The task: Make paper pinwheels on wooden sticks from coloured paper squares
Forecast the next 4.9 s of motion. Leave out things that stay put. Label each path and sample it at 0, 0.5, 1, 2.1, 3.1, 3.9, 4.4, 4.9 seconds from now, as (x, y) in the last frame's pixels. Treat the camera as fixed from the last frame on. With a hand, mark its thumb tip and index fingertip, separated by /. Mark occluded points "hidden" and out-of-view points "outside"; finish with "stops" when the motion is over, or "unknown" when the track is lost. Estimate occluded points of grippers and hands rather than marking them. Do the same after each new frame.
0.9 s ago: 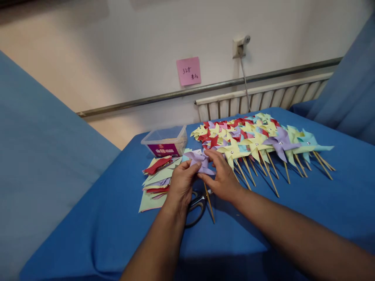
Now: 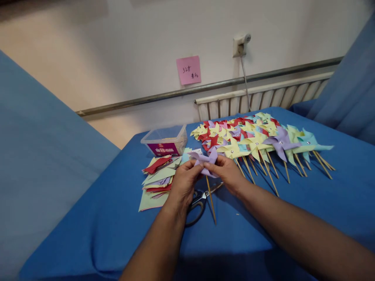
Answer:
purple paper pinwheel on a wooden stick: (204, 161) (207, 161) (202, 160) (192, 154) (194, 152) (246, 143) stops
left hand: (206, 164)/(204, 165) (204, 161)/(206, 164) (201, 161)/(199, 162) (191, 157)/(187, 155) (194, 154)/(191, 151) (203, 160)/(204, 156) (204, 163)/(204, 158) (178, 155)/(175, 153)
right hand: (204, 165)/(203, 160) (208, 162)/(207, 158) (210, 157)/(207, 165) (192, 182)/(198, 180) (196, 178)/(202, 178) (255, 163)/(257, 171) (253, 166)/(255, 168) (214, 165)/(217, 172)

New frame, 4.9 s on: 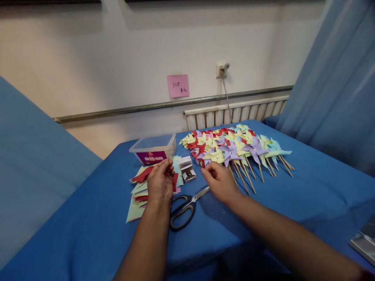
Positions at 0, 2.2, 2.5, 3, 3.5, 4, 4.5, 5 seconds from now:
red paper square: (144, 174) (152, 170) (151, 170) (181, 171) (189, 160) (186, 165) (178, 168) (177, 168)
left hand: (171, 162)/(168, 161) (148, 176)/(149, 177) (141, 175)/(143, 172) (176, 173)/(174, 176) (182, 160)/(186, 159) (181, 165)/(181, 165) (178, 166)/(176, 163) (177, 168)/(177, 165)
right hand: (204, 170)/(206, 176) (177, 196)/(180, 199) (177, 195)/(180, 199) (192, 164)/(185, 172) (195, 160)/(194, 163) (191, 165)/(190, 168) (193, 169)/(194, 161) (185, 178)/(182, 177)

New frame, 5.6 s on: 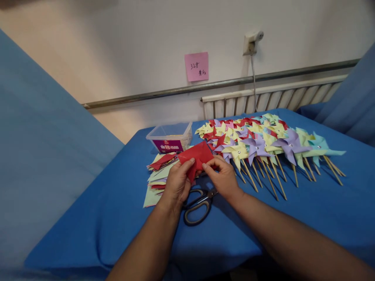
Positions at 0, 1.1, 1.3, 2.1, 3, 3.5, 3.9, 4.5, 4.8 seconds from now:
red paper square: (196, 158) (197, 157) (197, 157) (197, 157) (200, 168) (201, 162) (200, 164) (192, 160) (194, 160)
left hand: (197, 160)/(197, 157) (202, 163)/(200, 160) (203, 163)/(201, 160) (202, 163)/(199, 161) (203, 174)/(201, 173) (202, 166)/(200, 166) (202, 167)/(197, 169) (192, 163)/(191, 158) (194, 165)/(194, 160)
right hand: (204, 165)/(205, 170) (204, 163)/(204, 169) (204, 163)/(204, 169) (203, 164)/(204, 169) (202, 171)/(202, 161) (204, 162)/(209, 157) (202, 164)/(207, 158) (200, 175)/(195, 170) (199, 172)/(198, 173)

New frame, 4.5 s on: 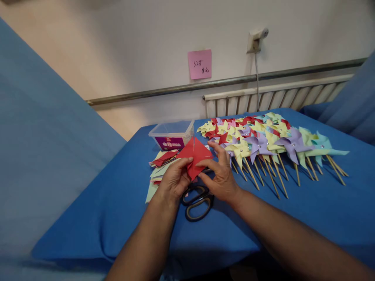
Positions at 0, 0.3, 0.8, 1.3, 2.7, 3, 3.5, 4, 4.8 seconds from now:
red paper square: (195, 157) (197, 157) (198, 157) (198, 158) (206, 172) (207, 169) (206, 161) (203, 161) (200, 159)
left hand: (194, 160)/(194, 155) (197, 162)/(196, 157) (202, 161)/(199, 162) (203, 162)/(199, 164) (203, 179)/(204, 178) (204, 174)/(200, 174) (207, 163)/(207, 160) (203, 162)/(203, 163) (203, 162)/(202, 159)
right hand: (202, 171)/(197, 166) (201, 169)/(200, 169) (206, 164)/(208, 169) (206, 164)/(207, 169) (206, 174)/(204, 161) (204, 171)/(205, 165) (206, 161)/(210, 156) (208, 161)/(212, 151) (204, 165)/(205, 169)

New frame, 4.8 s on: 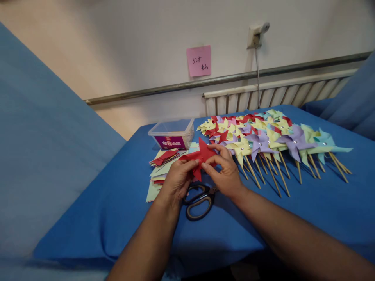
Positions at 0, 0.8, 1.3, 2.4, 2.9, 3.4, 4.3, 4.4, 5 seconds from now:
red paper square: (200, 158) (201, 160) (201, 161) (208, 174) (208, 165) (206, 162) (197, 159) (198, 159) (201, 159)
left hand: (203, 161)/(202, 158) (206, 162)/(203, 161) (206, 163)/(203, 162) (206, 177)/(205, 179) (206, 167)/(202, 166) (207, 163)/(207, 159) (200, 159)/(197, 158) (201, 160)/(199, 158) (205, 161)/(202, 159)
right hand: (204, 164)/(205, 168) (207, 162)/(209, 168) (206, 163)/(209, 168) (207, 173)/(205, 161) (207, 164)/(210, 157) (206, 161)/(211, 156) (206, 166)/(206, 169) (207, 164)/(207, 168) (209, 162)/(210, 167)

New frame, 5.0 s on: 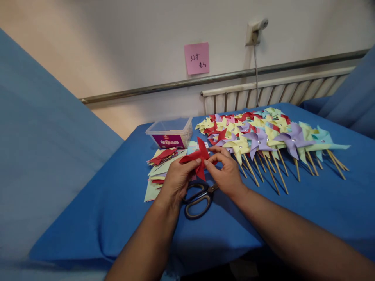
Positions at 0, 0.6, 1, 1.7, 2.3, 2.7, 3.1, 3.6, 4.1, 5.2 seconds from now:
red paper square: (199, 158) (194, 156) (188, 153) (194, 154) (193, 154) (193, 154) (193, 154) (192, 154) stops
left hand: (203, 160)/(200, 158) (197, 157)/(194, 156) (190, 153)/(185, 152) (194, 155)/(192, 155) (194, 156)/(191, 155) (195, 156)/(191, 155) (195, 156)/(192, 155) (193, 156)/(190, 154) (192, 155)/(188, 153) (191, 155)/(187, 152)
right hand: (207, 161)/(208, 166) (211, 155)/(210, 157) (207, 163)/(204, 163) (205, 164)/(204, 161) (206, 161)/(206, 160) (205, 167)/(201, 163) (205, 164)/(205, 164) (202, 159)/(203, 162) (201, 167)/(205, 165) (210, 181)/(209, 184)

